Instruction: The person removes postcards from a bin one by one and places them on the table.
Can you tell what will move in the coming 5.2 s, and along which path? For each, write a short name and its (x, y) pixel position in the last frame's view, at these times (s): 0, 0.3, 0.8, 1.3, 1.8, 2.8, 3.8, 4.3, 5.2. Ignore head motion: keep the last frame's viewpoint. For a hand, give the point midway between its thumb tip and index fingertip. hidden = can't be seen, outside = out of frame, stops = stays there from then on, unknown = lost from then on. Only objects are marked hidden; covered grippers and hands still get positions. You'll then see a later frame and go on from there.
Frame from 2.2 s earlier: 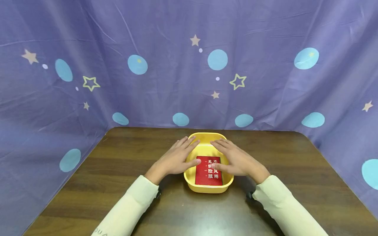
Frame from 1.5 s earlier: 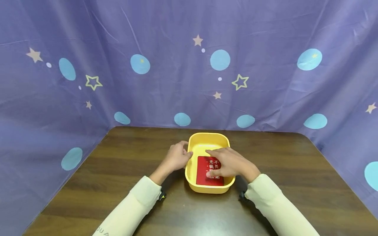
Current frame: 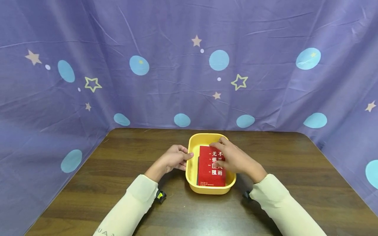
red postcard with white text 不畏风雨 无惧险阻: (212, 166) (215, 164) (222, 150) (245, 138) (254, 148) (250, 165) stops
right hand: (208, 155) (213, 148) (224, 134) (251, 122) (255, 132) (243, 153) (236, 144) (220, 140) (204, 161)

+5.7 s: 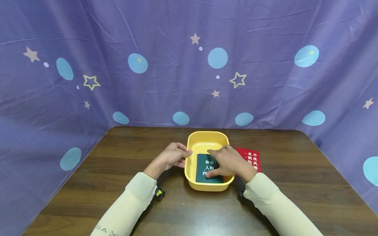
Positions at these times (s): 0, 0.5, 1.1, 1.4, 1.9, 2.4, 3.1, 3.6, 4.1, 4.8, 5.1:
green postcard with white text 你是人间四月天: (209, 168) (210, 168) (209, 165) (211, 162) (211, 156) (215, 146) (240, 131) (246, 141) (252, 150) (249, 161) (248, 162)
right hand: (203, 164) (203, 165) (202, 156) (205, 151) (213, 140) (220, 131) (250, 116) (253, 126) (256, 135) (244, 151) (242, 153)

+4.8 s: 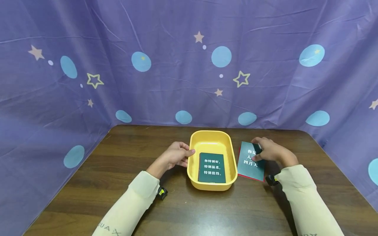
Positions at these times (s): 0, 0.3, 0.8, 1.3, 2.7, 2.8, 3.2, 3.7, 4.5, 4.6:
right hand: (247, 151) (245, 153) (244, 155) (237, 140) (206, 155) (205, 157) (205, 164) (205, 165) (205, 160) (205, 159)

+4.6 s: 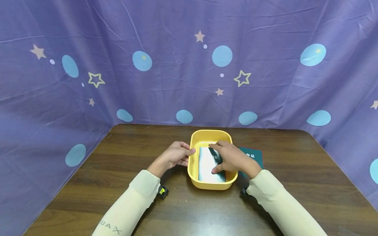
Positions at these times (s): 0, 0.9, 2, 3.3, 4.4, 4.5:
green postcard with white text 你特别好 特别温柔 特别值得: (212, 165) (219, 156) (230, 134) (255, 142) (252, 162) (252, 162)
right hand: (206, 158) (217, 140) (237, 119) (259, 126) (245, 151) (244, 151)

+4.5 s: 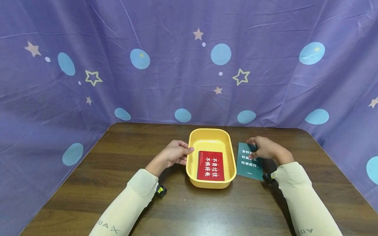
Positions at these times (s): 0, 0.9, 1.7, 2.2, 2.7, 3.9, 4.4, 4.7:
right hand: (243, 150) (242, 151) (228, 135) (211, 144) (204, 158) (203, 163) (203, 159) (204, 156)

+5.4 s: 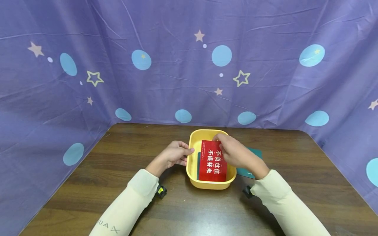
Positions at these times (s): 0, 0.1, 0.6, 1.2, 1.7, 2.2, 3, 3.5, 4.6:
red postcard with white text 不负过往 不惧将来: (213, 161) (213, 161) (217, 147) (232, 131) (251, 125) (261, 130) (255, 152) (252, 157) (250, 162)
right hand: (212, 144) (213, 144) (221, 132) (241, 118) (261, 112) (272, 117) (257, 137) (250, 148) (246, 153)

